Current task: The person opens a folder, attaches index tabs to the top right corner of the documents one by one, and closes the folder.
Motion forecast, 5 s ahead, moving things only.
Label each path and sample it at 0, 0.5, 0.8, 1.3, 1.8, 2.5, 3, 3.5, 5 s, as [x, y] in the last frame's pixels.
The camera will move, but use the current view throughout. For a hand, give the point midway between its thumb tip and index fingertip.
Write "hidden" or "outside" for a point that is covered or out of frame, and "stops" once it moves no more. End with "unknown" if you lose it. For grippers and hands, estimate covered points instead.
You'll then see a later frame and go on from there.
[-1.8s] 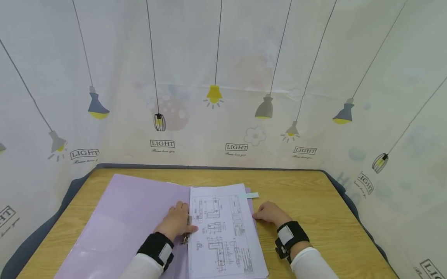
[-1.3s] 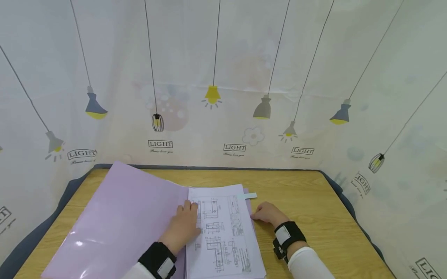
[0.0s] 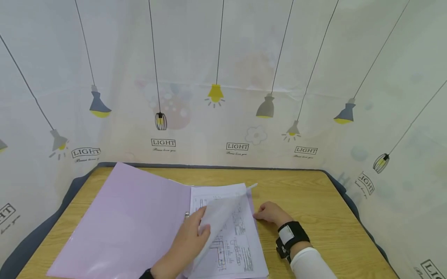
first white drawing sheet with blue tab: [217, 222] [178, 223] [161, 226] [158, 229] stops
left hand: [213, 213] [165, 219] [138, 238] [132, 250] [140, 247] [199, 223] [206, 219] [200, 221] [200, 220]

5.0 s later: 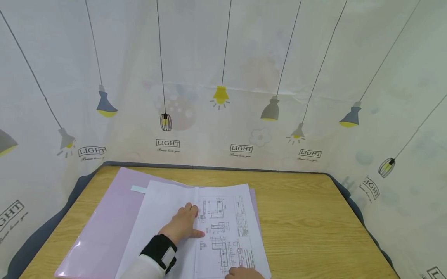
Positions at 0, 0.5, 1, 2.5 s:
left hand: [204, 221] [203, 222] [204, 218] [220, 241]

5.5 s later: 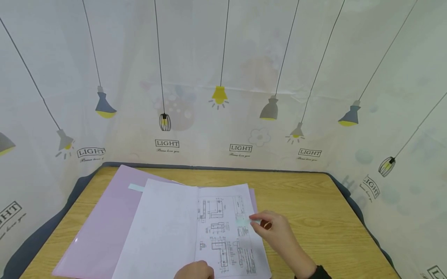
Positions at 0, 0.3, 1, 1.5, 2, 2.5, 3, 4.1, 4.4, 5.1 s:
light blue index tab: [242, 219] [244, 219] [245, 224] [244, 214] [244, 197] [244, 195] stops
left hand: outside [213, 250] [202, 223] stops
right hand: [249, 218] [252, 217] [252, 217] [250, 205] [248, 191] stops

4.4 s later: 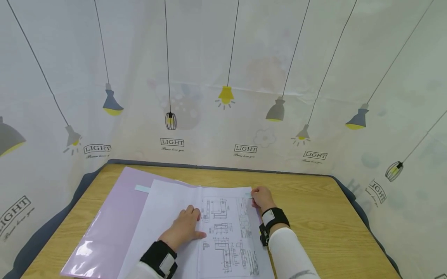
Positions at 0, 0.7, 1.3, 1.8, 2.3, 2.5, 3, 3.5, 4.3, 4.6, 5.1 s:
left hand: [205, 224] [205, 223] [205, 224] [205, 224] [205, 224] [205, 224] [218, 214] [239, 208] [246, 207] [247, 205] [249, 202]
right hand: [251, 191] [251, 192] [254, 191] [254, 194] stops

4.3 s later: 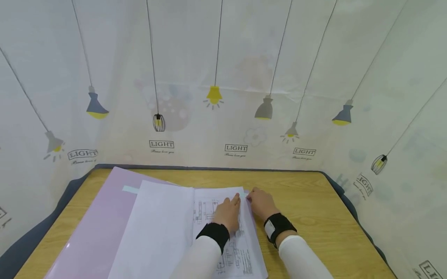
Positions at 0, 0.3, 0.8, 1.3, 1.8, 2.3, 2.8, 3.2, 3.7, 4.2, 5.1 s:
second white drawing sheet: [229, 236] [229, 236] [229, 236] [229, 236] [229, 236] [229, 236] [229, 236] [229, 236] [229, 236] [229, 236] [222, 225]
left hand: [238, 206] [239, 204] [241, 201] [241, 202] [228, 201] [199, 218] [192, 230] [192, 230] [192, 230] [208, 239] [218, 231]
right hand: [250, 195] [249, 195] [247, 194] [257, 196] [257, 196] [257, 197] [256, 195] [257, 192] [254, 214] stops

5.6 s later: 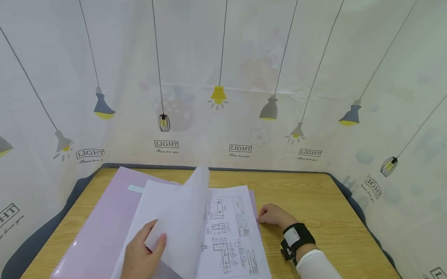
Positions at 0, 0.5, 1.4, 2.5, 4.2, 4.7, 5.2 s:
second white drawing sheet: [182, 223] [163, 229] [159, 229] stops
left hand: [167, 223] [139, 247] [146, 245] [204, 223] [202, 227] stops

